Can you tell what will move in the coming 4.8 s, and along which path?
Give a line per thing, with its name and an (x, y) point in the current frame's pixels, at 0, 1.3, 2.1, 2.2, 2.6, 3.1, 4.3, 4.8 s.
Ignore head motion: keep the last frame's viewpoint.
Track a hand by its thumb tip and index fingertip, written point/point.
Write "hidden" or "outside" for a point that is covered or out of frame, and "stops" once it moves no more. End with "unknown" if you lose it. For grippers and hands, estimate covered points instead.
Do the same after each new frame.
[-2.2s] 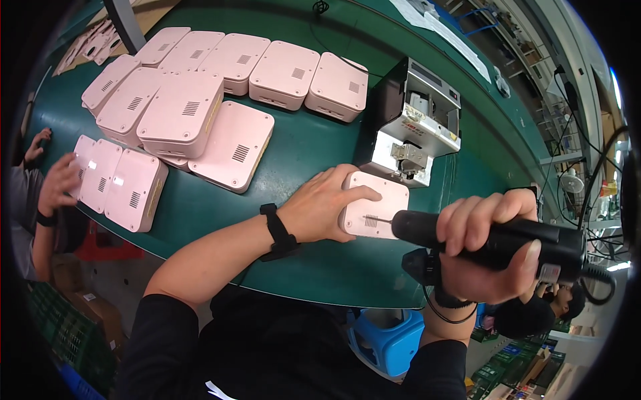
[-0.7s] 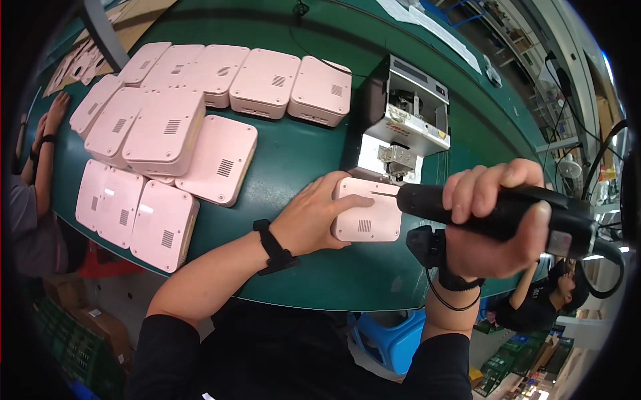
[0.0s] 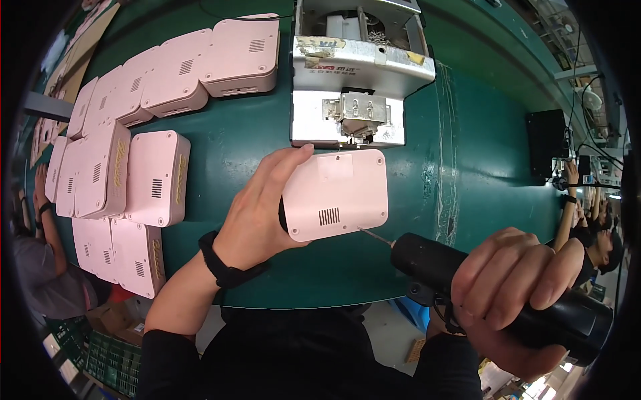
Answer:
black electric screwdriver: (496, 295) (535, 362) (536, 286) (535, 285) (512, 251) (551, 174) (483, 159) (484, 152)
pink plastic device case: (335, 194) (521, 81) stops
pink plastic device case: (156, 178) (161, 169) (345, 230) (346, 231) (347, 228) (340, 201) (334, 199) (335, 197)
left hand: (316, 227)/(314, 148) (195, 187)/(164, 146) (320, 259)/(336, 228) (320, 259)/(337, 227) (325, 261)/(341, 228) (322, 240)/(336, 195) (318, 235)/(333, 186) (319, 234)/(335, 186)

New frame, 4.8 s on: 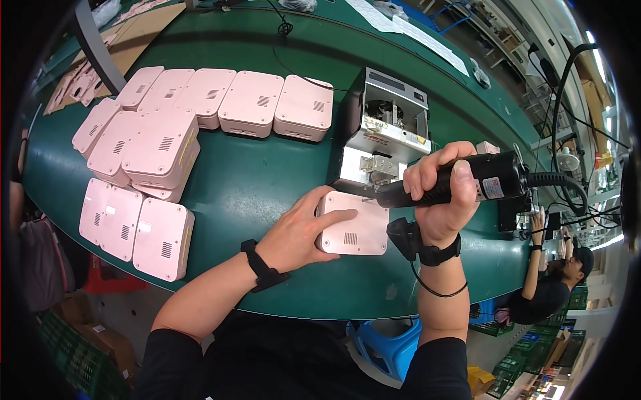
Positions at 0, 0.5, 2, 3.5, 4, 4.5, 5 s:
black electric screwdriver: (451, 183) (452, 182) (473, 191) (470, 168) (443, 245) (443, 262) (426, 255)
pink plastic device case: (353, 223) (353, 224) (351, 226) (340, 216) stops
left hand: (333, 253)/(355, 215) (334, 253)/(355, 215) (336, 256)/(356, 219) (321, 244)/(340, 206) stops
right hand: (463, 162)/(444, 156) (471, 164)/(452, 158) (504, 168)/(480, 157) (498, 140)/(471, 131) (484, 249)/(455, 211) (473, 274)/(455, 227) (452, 261)/(430, 228)

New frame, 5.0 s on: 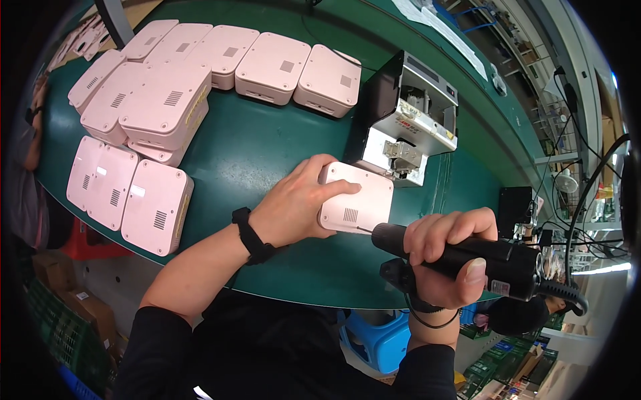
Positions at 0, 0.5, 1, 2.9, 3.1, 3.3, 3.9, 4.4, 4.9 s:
black electric screwdriver: (458, 256) (490, 184) (417, 255) hidden hidden (472, 246) (513, 214) (504, 160) (499, 210)
pink plastic device case: (356, 199) (354, 201) (356, 199) (529, 174) stops
pink plastic device case: (157, 207) (157, 207) (157, 207) (163, 217) (236, 245) (322, 244) (358, 232) (369, 219) (363, 215)
left hand: (332, 226)/(355, 188) (330, 227)/(356, 188) (333, 226)/(357, 188) (203, 227)/(184, 183) (256, 255)/(269, 220) (314, 266)/(338, 242) (317, 254)/(344, 209) (328, 241)/(362, 202) (323, 237)/(360, 199)
right hand: (487, 266)/(462, 229) (532, 163)/(501, 149) (460, 281)/(427, 220) unknown

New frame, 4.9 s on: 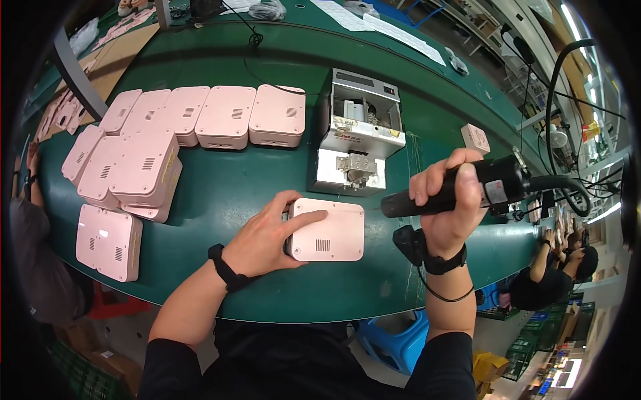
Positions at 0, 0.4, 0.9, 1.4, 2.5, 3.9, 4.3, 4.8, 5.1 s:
black electric screwdriver: (456, 190) (440, 196) (441, 146) (437, 170) (413, 179) (410, 177) (436, 164) (442, 183) (432, 224)
pink plastic device case: (327, 230) (323, 230) (318, 232) hidden (311, 230) (341, 225) (333, 232) (300, 221) (300, 222)
right hand: (461, 168)/(447, 160) (445, 180)/(433, 173) (458, 117)/(439, 113) (462, 137)/(436, 133) (421, 158)/(403, 152) (424, 155)/(401, 151) (461, 133)/(433, 130) (472, 150)/(441, 148) (464, 204)/(436, 196)

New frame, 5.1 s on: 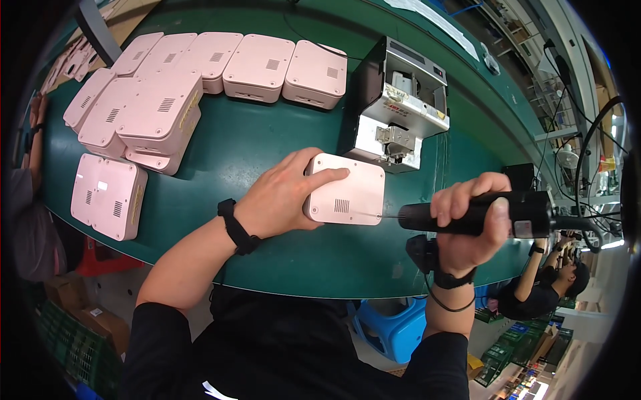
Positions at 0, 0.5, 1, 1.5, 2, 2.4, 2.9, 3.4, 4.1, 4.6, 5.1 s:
black electric screwdriver: (475, 215) (489, 200) (485, 202) (452, 231) (492, 149) (474, 229) (423, 245) (538, 284) (508, 285) (477, 237) (504, 148)
pink plastic device case: (345, 190) (347, 191) (345, 191) (343, 190) (357, 193) (354, 191) (352, 194) (373, 252) (512, 135) stops
pink plastic device case: (159, 109) (159, 109) (159, 109) (159, 109) (159, 109) (159, 109) (159, 109) (159, 109) (159, 109) (247, 162) (355, 214)
left hand: (318, 218)/(346, 174) (319, 218)/(346, 174) (320, 217)/(347, 173) (321, 218)/(347, 174) (331, 218)/(356, 176) (332, 218)/(357, 174) (332, 221)/(356, 175) (342, 248)/(336, 228) (310, 150)/(297, 92) (244, 202)/(267, 170) (331, 239)/(367, 201)
right hand: (509, 202)/(482, 188) (523, 185)/(497, 169) (528, 179)/(493, 161) (477, 236)/(449, 202) (531, 132)/(506, 119) (532, 231)/(482, 189) (431, 258)/(414, 204) (578, 300)/(567, 263) (535, 293)/(525, 265) (493, 221)/(485, 213) (532, 124)/(512, 115)

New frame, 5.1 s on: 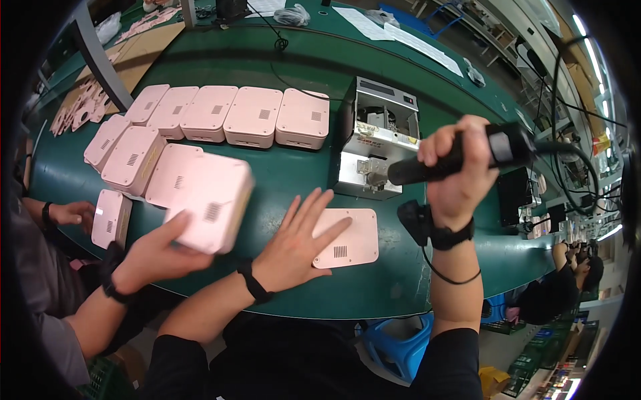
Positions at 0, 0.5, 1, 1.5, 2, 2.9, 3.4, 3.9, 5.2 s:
black electric screwdriver: (461, 156) (461, 194) (441, 193) (455, 168) (435, 182) (446, 181) (420, 184) (453, 151) (474, 190)
pink plastic device case: (344, 238) (342, 236) (341, 235) (351, 234) (352, 234) (369, 231) (371, 230) (364, 232) (355, 224)
left hand: (326, 263)/(353, 225) (325, 264)/(346, 222) (324, 262)/(344, 220) (334, 261)/(356, 220) (334, 260)/(356, 220) (351, 259)/(373, 219) (351, 258)/(375, 219) (345, 260)/(366, 219) (338, 254)/(355, 212)
right hand: (483, 127)/(465, 123) (475, 167)/(459, 165) (457, 174)/(444, 168) (472, 135)/(451, 132) (443, 157)/(428, 156) (466, 154)/(444, 148) (431, 162)/(413, 155) (475, 123)/(453, 122) (498, 164)/(475, 155)

